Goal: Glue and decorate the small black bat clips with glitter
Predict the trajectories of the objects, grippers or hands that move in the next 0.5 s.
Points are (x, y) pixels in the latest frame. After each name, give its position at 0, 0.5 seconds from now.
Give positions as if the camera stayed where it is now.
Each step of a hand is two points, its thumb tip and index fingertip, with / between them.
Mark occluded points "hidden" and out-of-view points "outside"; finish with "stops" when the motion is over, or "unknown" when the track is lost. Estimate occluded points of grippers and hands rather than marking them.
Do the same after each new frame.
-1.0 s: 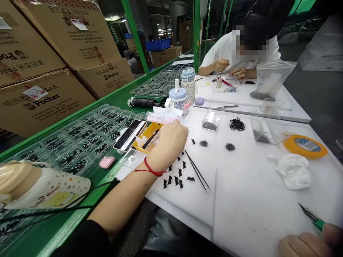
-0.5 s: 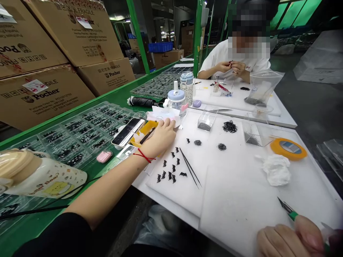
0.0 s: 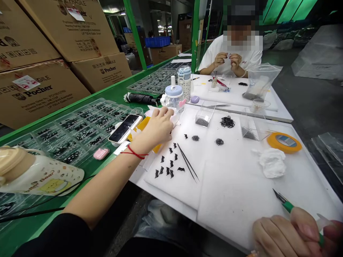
glue syringe with orange tip: (254, 254) outside
left hand: (170, 131)/(171, 131) (213, 203)/(224, 205)
right hand: (329, 226)/(309, 239) outside

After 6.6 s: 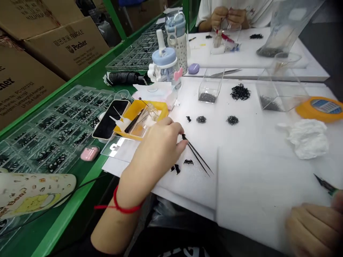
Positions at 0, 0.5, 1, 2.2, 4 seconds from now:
black bat clip: (184, 137) (195, 137) stops
black bat clip: (189, 119) (189, 119) hidden (253, 198) (242, 198)
glue syringe with orange tip: hidden outside outside outside (305, 225)
left hand: (186, 144)/(185, 140) (193, 127)/(187, 120) (194, 127)/(194, 115) (248, 199)/(247, 204) (239, 201)/(244, 199)

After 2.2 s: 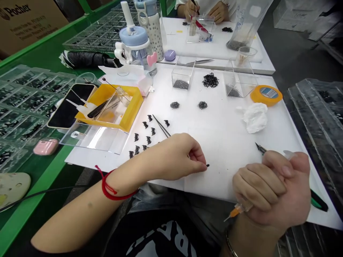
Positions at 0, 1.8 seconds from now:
black bat clip: (207, 166) (201, 169)
glue syringe with orange tip: (243, 208) (235, 175)
right hand: (309, 153)/(287, 181) (334, 193)/(279, 167)

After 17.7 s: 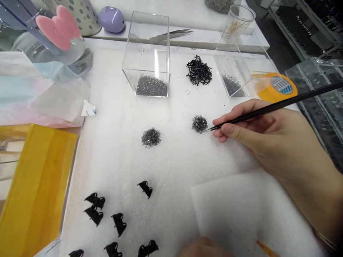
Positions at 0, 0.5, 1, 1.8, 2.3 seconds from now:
black bat clip: hidden outside outside (233, 256) (228, 255)
black tweezers: (276, 106) (264, 207) (260, 256) hidden hidden
right hand: (223, 125)/(227, 122) (291, 220)/(319, 222) unknown

